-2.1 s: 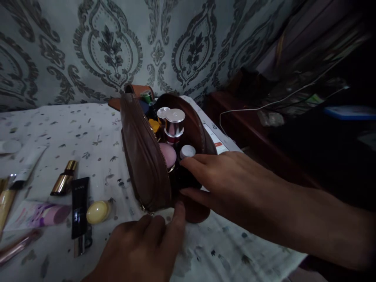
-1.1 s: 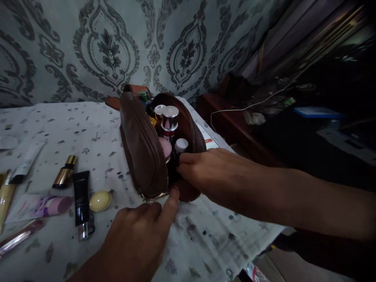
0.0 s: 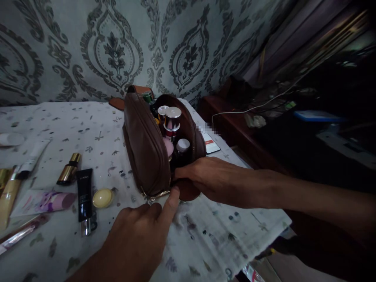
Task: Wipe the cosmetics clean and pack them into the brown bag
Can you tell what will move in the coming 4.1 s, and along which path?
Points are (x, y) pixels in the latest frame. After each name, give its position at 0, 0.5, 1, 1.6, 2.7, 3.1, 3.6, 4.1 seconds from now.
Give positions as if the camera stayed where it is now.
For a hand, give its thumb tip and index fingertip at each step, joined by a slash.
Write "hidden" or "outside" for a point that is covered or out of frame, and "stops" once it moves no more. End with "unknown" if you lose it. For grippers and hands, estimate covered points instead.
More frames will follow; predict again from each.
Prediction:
brown leather cosmetics bag: (162, 145) (162, 146) (161, 147) (162, 147) (162, 146) (163, 146) (160, 147) (150, 146)
left hand: (147, 228)/(177, 192) (146, 227)/(176, 193) (146, 237)/(176, 195) (143, 239)/(177, 193) (140, 241)/(172, 192) (141, 239)/(173, 191) (152, 222)/(176, 191) (152, 220)/(175, 190)
right hand: (193, 185)/(186, 193) (202, 189)/(190, 195) (199, 192)/(190, 198) (199, 188)/(190, 194) (196, 186)/(186, 190) (187, 184)/(182, 184) (177, 181)/(189, 188) (175, 180)/(183, 183)

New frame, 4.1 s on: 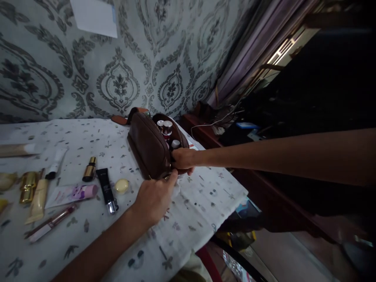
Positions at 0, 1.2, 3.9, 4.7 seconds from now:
brown leather cosmetics bag: (156, 145) (171, 141) (169, 144) (172, 142)
white wipe: hidden (191, 187) (189, 194) (189, 195)
left hand: (163, 191)/(175, 172) (175, 162)/(177, 164) (173, 163)/(174, 166) (170, 168)/(173, 171)
right hand: (174, 166)/(179, 169) (192, 187)/(187, 175) (191, 192)/(185, 183) (191, 192)/(183, 183)

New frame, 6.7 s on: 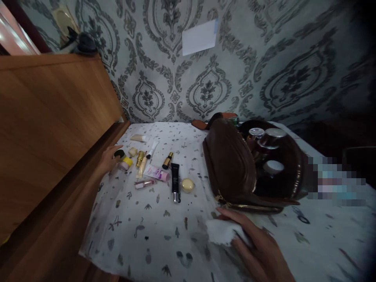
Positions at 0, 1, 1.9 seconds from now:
white wipe: (225, 233) (189, 217) (192, 218)
jar with dark green lid: (119, 154) (118, 156) (172, 194)
left hand: (120, 155)/(123, 147) (122, 158)/(123, 151) (174, 201)/(180, 183)
right hand: (228, 232)/(216, 212) (197, 202)/(188, 194) (199, 204)/(188, 203)

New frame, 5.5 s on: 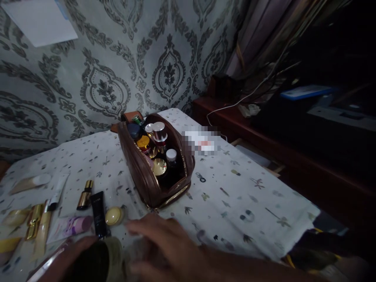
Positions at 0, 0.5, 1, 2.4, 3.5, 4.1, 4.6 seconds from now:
brown leather cosmetics bag: (154, 162) (165, 149) (163, 151) (161, 153) (161, 161) (158, 164) (156, 165)
white wipe: hidden hidden hidden hidden (127, 173) (133, 169) (132, 169)
right hand: (129, 271)/(122, 223) (188, 201)/(174, 195) (194, 202)/(180, 196) (195, 203)/(181, 198) (178, 178)/(165, 176) (145, 163)/(135, 162) (147, 163)/(142, 165)

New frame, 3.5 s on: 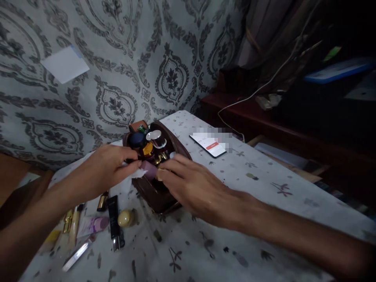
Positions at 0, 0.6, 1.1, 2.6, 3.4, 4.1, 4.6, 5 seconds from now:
brown leather cosmetics bag: (159, 168) (153, 172) (151, 173) (155, 168) (158, 163) (160, 166) (163, 169) (162, 168)
jar with pink lid: (149, 169) hidden hidden (159, 165) stops
left hand: (140, 163)/(132, 174) (129, 166)/(135, 170) (127, 168)/(133, 171) (123, 178)/(134, 165) (160, 179)/(162, 185) (166, 185)/(171, 181) (139, 157)/(137, 152) unknown
right hand: (171, 186)/(159, 183) (146, 171)/(139, 170) (148, 170)/(145, 172) (168, 163)/(164, 167) (191, 196)/(182, 201) (196, 200)/(181, 196) (197, 199)/(181, 195) (197, 195)/(180, 193)

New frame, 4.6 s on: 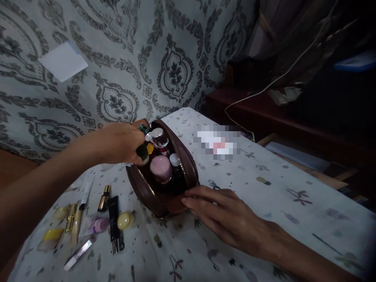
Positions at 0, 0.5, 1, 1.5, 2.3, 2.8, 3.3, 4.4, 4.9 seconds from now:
white wipe: hidden hidden hidden (124, 169) hidden hidden hidden hidden outside
jar with yellow lid: (51, 238) (51, 238) (51, 238) (51, 238) (51, 238) (51, 238) (51, 238) (47, 240) (74, 270)
right hand: (200, 207)/(182, 201) (200, 203)/(180, 199) (199, 205)/(180, 200) (196, 201)/(178, 188) (155, 183)/(160, 186) (157, 182)/(160, 187) unknown

